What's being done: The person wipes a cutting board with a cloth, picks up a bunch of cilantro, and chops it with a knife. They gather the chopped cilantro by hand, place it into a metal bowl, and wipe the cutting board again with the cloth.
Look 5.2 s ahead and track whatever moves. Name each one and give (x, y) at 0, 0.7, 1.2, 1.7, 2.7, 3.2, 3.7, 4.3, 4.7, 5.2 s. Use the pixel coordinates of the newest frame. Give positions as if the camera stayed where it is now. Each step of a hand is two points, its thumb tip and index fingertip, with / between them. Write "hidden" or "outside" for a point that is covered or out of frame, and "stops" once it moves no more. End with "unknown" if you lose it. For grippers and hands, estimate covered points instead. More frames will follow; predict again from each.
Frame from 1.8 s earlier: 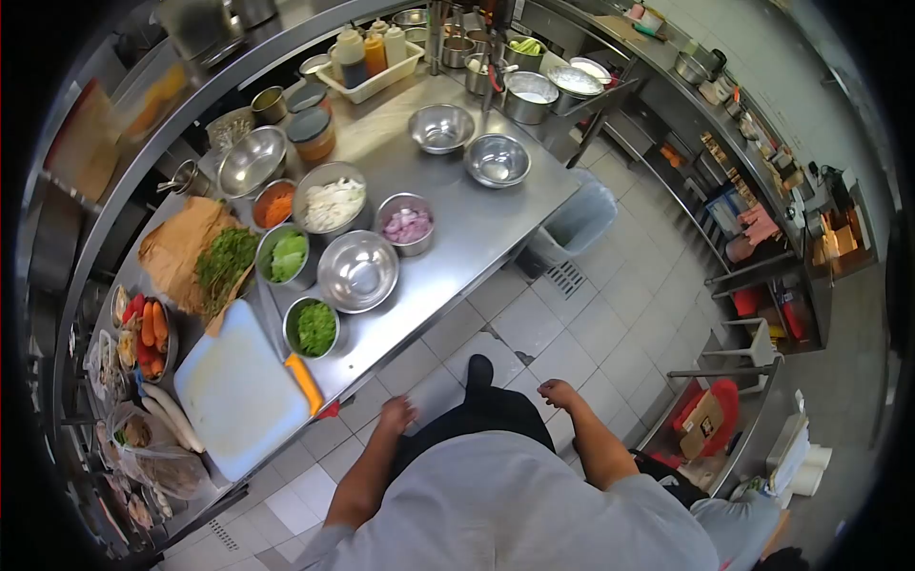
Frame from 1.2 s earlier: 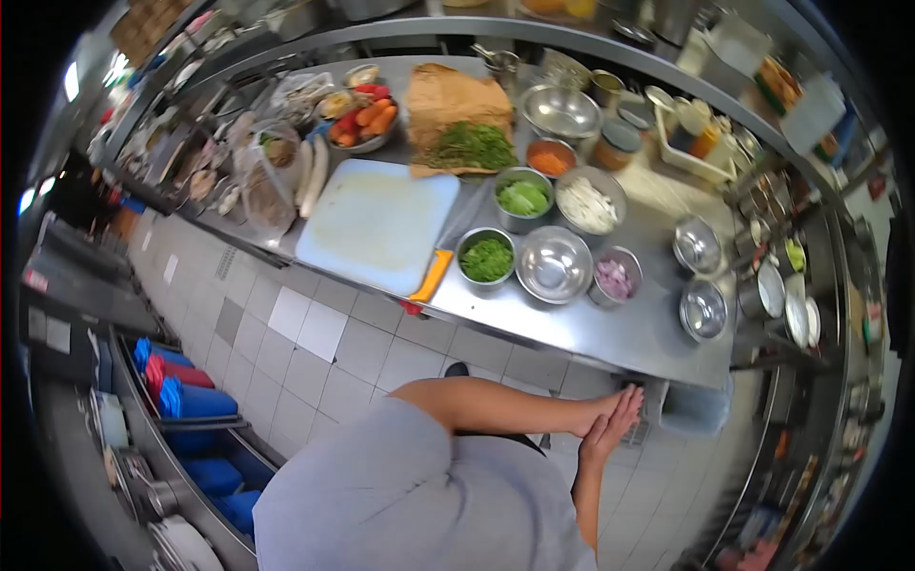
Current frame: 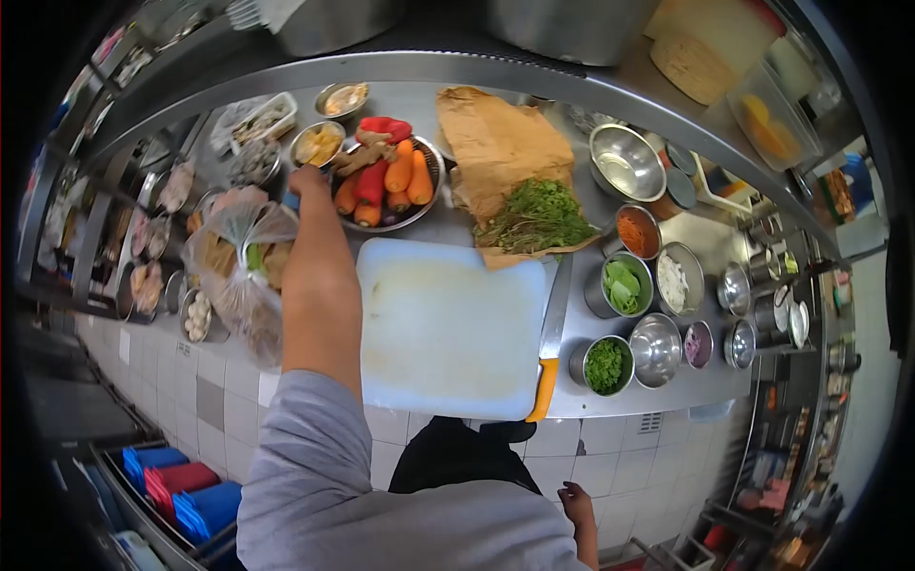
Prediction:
blue cloth: (292, 200) (317, 164) (495, 263) (493, 296) (447, 242) (406, 303) (454, 407) (476, 348) (621, 441) (654, 399)
left hand: (325, 181)/(312, 179) (320, 145)/(314, 146) (452, 342)/(468, 310) (392, 492)/(386, 486) (325, 510)/(328, 506) (337, 509)/(340, 506) (354, 493)/(356, 489) (322, 455)/(325, 451) (372, 457)/(376, 457) (446, 419)/(446, 417)
right hand: (559, 491)/(566, 483) (538, 474)/(547, 457) (534, 345)/(537, 297) (506, 319)/(508, 293) (430, 272)/(436, 252) (385, 319)/(362, 309) (471, 422)/(452, 421) (472, 380)/(473, 364) (631, 447)/(641, 435) (683, 381)/(687, 371)

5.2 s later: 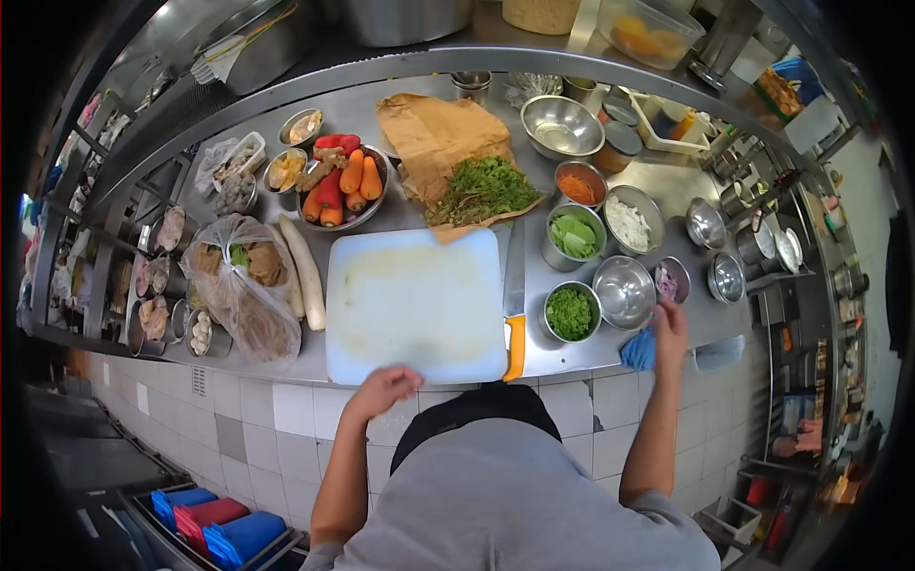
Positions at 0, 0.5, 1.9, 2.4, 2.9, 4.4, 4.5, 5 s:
bunch of cilantro: (483, 191) (493, 187) (492, 193) (459, 174) (419, 186) (361, 309) (354, 311) (349, 304)
left hand: (417, 380)/(418, 381) (482, 198)/(474, 189) (488, 214)/(467, 188) (469, 172)/(460, 175) (415, 192)/(426, 185) (333, 331)/(365, 318) (327, 332)/(359, 317) (325, 320)/(353, 308)
right hand: (654, 312)/(658, 302) (540, 353)/(535, 343) (562, 337)/(558, 329) (564, 340)/(560, 332) (531, 352)/(526, 342) (385, 305)/(388, 296) (393, 293)/(397, 287) (402, 313)/(410, 304)

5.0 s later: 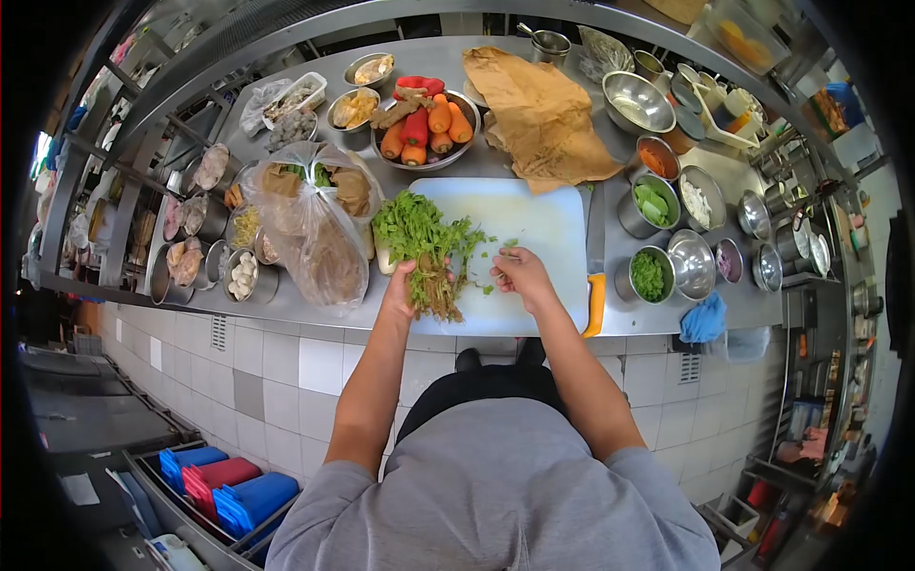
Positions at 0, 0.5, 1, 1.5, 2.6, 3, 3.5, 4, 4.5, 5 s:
bunch of cilantro: (426, 248) (435, 247) (432, 245) (492, 238) (496, 253) (512, 250) (508, 249) (492, 249) (486, 259) (483, 261)
knife with orange handle: (596, 267) (596, 267) (596, 267) (596, 267) (596, 267) (596, 267) (596, 267) (596, 267) (596, 308) (544, 270)
left hand: (413, 260)/(439, 250) (430, 257)/(440, 256) (429, 263)/(431, 259) (494, 270)/(477, 232) (487, 267)/(486, 228) (505, 261)/(504, 230) (506, 217)/(502, 215) (499, 262)/(479, 211) (506, 286)/(503, 229) (513, 278)/(514, 243)
right hand: (495, 259)/(500, 251) (496, 237)/(490, 232) (498, 218)/(500, 218) (543, 230)/(547, 229) (781, 319)/(777, 320) (844, 337)/(840, 336) (763, 315)/(756, 305) (595, 306)/(610, 279) (589, 362)/(597, 340) (569, 338)/(577, 317)

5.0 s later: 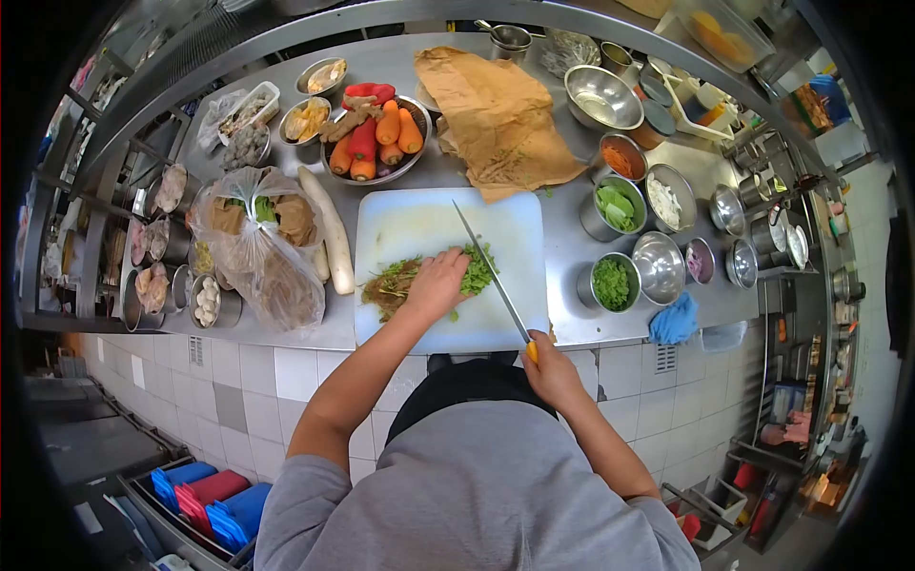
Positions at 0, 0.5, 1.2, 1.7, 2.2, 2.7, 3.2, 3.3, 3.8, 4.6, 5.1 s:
bunch of cilantro: (436, 278) (432, 278) (429, 279) (424, 279) (414, 288) (412, 285) (408, 294) (408, 294) (404, 294) (369, 288) (340, 344)
knife with orange handle: (499, 285) (487, 282) (494, 300) (468, 259) (485, 304) (459, 265) (484, 307) (485, 316) (451, 270) (562, 286) (570, 289)
left hand: (468, 294)/(467, 258) (458, 291)/(467, 266) (452, 302)/(450, 259) (450, 302)/(449, 260) (447, 303)/(437, 260) (445, 303)/(438, 265) (438, 306)/(428, 270) (438, 305)/(428, 271) (435, 302)/(428, 273) (362, 274)/(376, 261) (326, 334)/(346, 308)
right hand: (526, 356)/(534, 334) (509, 339)/(516, 326) (517, 369)/(527, 350) (489, 317)/(498, 304) (513, 372)/(522, 354) (485, 326)/(494, 311) (515, 376)/(525, 360) (518, 382)/(528, 367) (477, 329)/(487, 313) (562, 329)/(577, 308) (404, 283)/(412, 279)

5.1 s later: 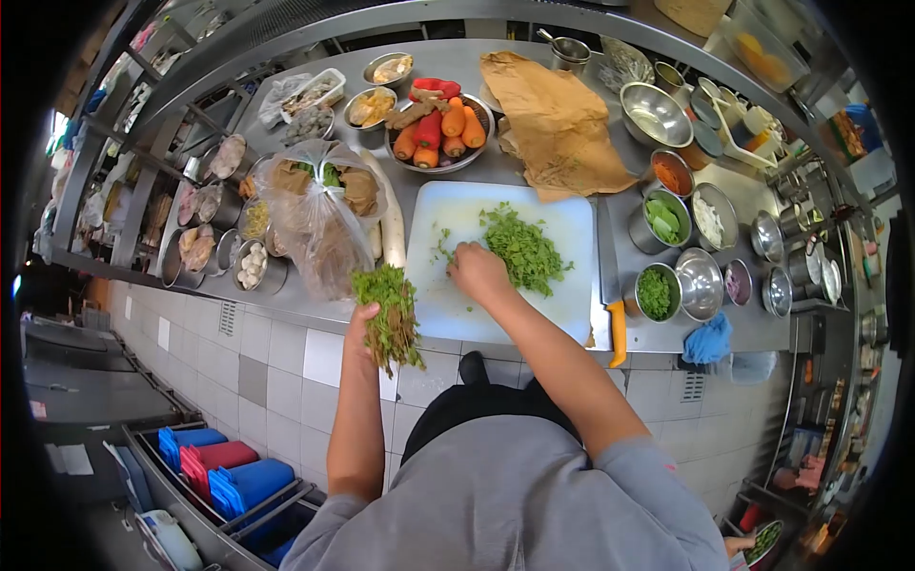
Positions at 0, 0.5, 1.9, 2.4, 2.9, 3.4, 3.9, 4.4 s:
blue cloth: (708, 340) (708, 340) (728, 343) (645, 403) (438, 217) (372, 381) (450, 243) (439, 280)
bunch of cilantro: (387, 315) (482, 333) hidden hidden hidden hidden hidden hidden
left hand: (376, 302)/(397, 283) (488, 324)/(490, 311) (707, 359)/(721, 348) (635, 406)/(638, 373) (445, 231)/(445, 209) (379, 379)/(383, 361) (466, 261)/(463, 245) (440, 288)/(442, 267)
right hand: (456, 267)/(464, 265) (505, 339)/(508, 332) (643, 474)/(638, 474) (692, 411)/(688, 411) (634, 418)/(632, 418) (625, 440)/(623, 441) (647, 402)/(644, 401) (655, 426)/(652, 426)

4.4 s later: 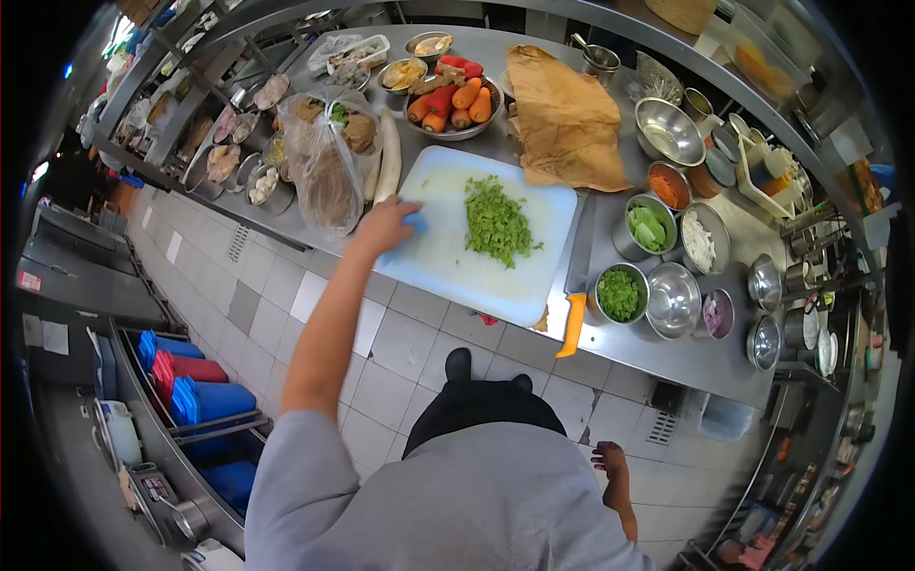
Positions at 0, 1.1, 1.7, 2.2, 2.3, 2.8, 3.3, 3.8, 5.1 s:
blue cloth: (410, 226) (443, 237) (441, 260) (437, 271) (456, 264) (474, 286) (608, 368) (641, 358) (590, 301)
pile of chopped cilantro: (497, 221) (497, 221) (497, 221) (497, 221) (497, 221) (497, 221) (497, 221) (497, 221) (471, 210)
left hand: (408, 232)/(416, 215) (440, 247)/(439, 231) (445, 264)/(441, 247) (442, 275)/(437, 255) (463, 285)/(456, 264) (470, 298)/(465, 278) (593, 382)/(600, 355) (467, 299)/(470, 285) (447, 218)/(457, 189)
right hand: (600, 444)/(597, 444) (611, 442)/(609, 440) (612, 422)/(609, 423) (602, 442)/(598, 443) (601, 440)/(598, 441) (598, 439)/(595, 439) (585, 385)/(616, 347) (652, 362)/(664, 352) (476, 214)/(473, 201)

